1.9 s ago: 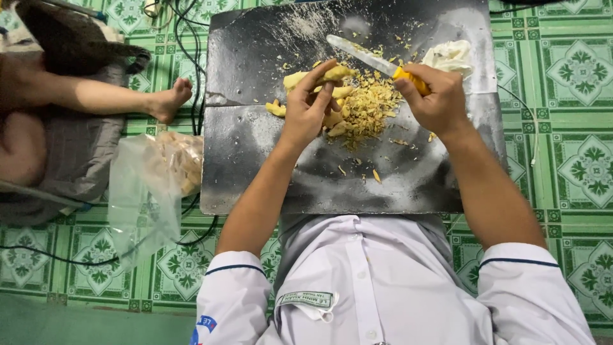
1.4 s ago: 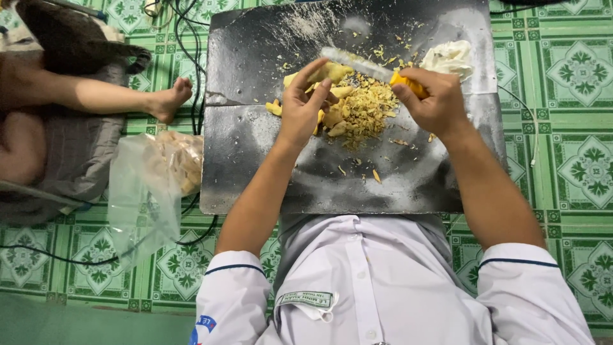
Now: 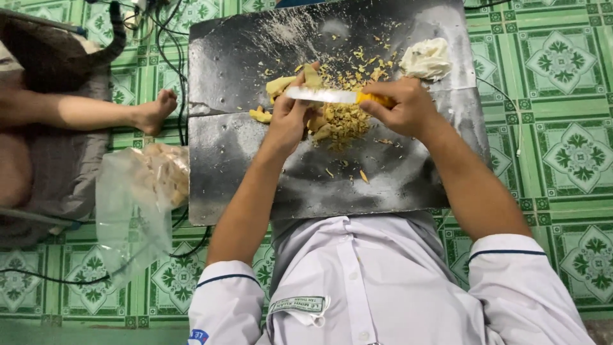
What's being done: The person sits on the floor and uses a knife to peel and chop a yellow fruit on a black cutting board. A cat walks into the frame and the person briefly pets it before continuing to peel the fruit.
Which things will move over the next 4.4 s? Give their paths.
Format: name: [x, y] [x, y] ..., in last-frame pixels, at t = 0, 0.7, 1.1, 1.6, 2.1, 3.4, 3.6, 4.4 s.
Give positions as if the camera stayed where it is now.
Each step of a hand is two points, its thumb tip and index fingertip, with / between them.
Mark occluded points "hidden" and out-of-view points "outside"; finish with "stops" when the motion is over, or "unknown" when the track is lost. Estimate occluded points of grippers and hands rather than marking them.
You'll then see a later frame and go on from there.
knife with yellow handle: [343, 97] [344, 93] [348, 83] [343, 100] [339, 96] [371, 52] [367, 54] [348, 79]
left hand: [305, 89]/[315, 66] [318, 101]/[318, 72] [314, 100]/[316, 74] [315, 103]/[313, 74] [311, 101]/[306, 69] [311, 94]/[308, 67] stops
right hand: [361, 102]/[362, 93] [363, 98]/[365, 92] [366, 92]/[367, 84] [363, 103]/[361, 95] [358, 104]/[359, 96] [393, 74]/[384, 67] [386, 71]/[386, 66] [367, 89]/[373, 81]

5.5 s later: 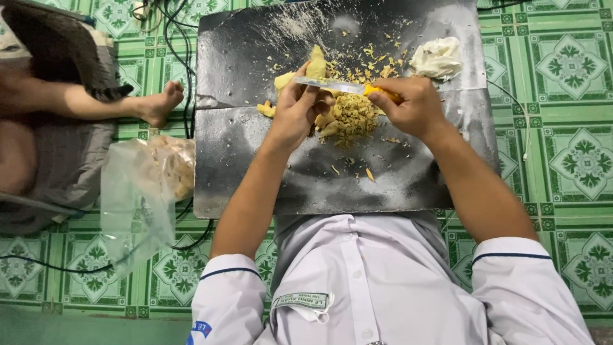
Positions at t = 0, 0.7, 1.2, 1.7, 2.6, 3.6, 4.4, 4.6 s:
knife with yellow handle: [349, 87] [347, 94] [342, 92] [360, 80] [390, 45] [339, 91] [396, 43] [346, 89]
piece of yellow ginger root: [315, 69] [322, 74] [321, 72] [330, 81] [331, 80] [325, 73] [321, 72] [320, 71]
left hand: [314, 85]/[316, 61] [319, 96]/[318, 65] [317, 92]/[318, 63] [324, 96]/[326, 69] [326, 97]/[334, 71] [321, 93]/[322, 66] [319, 87]/[325, 66] [317, 91]/[319, 68]
right hand: [371, 93]/[371, 86] [367, 100]/[369, 89] [360, 102]/[364, 92] [377, 93]/[379, 85] [402, 72]/[398, 74] [356, 104]/[359, 94] [409, 74]/[400, 75] [367, 98]/[372, 90]

